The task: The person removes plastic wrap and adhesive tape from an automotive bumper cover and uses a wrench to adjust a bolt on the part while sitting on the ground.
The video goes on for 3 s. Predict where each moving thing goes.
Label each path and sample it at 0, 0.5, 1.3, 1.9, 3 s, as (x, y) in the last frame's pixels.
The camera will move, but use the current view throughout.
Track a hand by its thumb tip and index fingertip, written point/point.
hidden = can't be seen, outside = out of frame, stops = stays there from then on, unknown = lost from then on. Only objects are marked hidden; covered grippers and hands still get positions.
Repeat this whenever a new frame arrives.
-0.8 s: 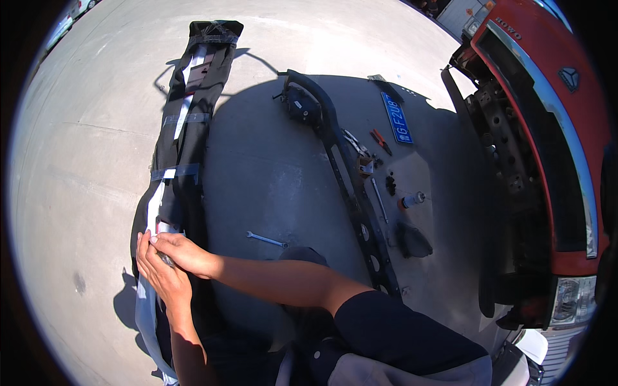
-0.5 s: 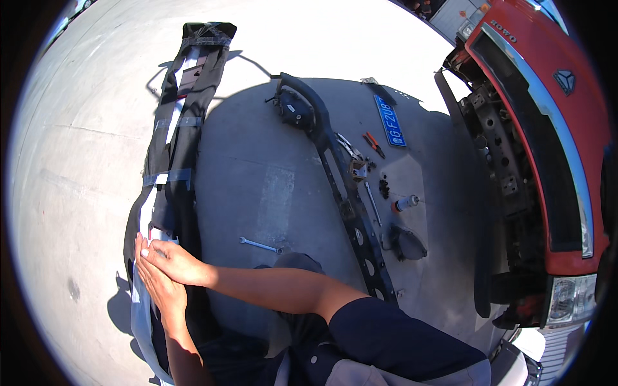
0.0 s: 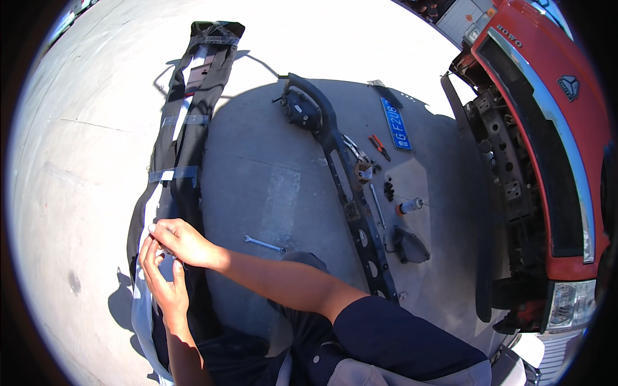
crumpled wad of clear adhesive tape: (166, 250) (160, 249) (261, 152) hidden hidden
left hand: (175, 260)/(153, 240) (172, 261)/(166, 257) (158, 267)/(155, 262) (183, 279)/(178, 271) (200, 229)/(191, 225)
right hand: (152, 225)/(159, 247) (156, 239)/(162, 249) (269, 118)/(246, 148) (332, 285)/(335, 277) (198, 208)/(207, 214)

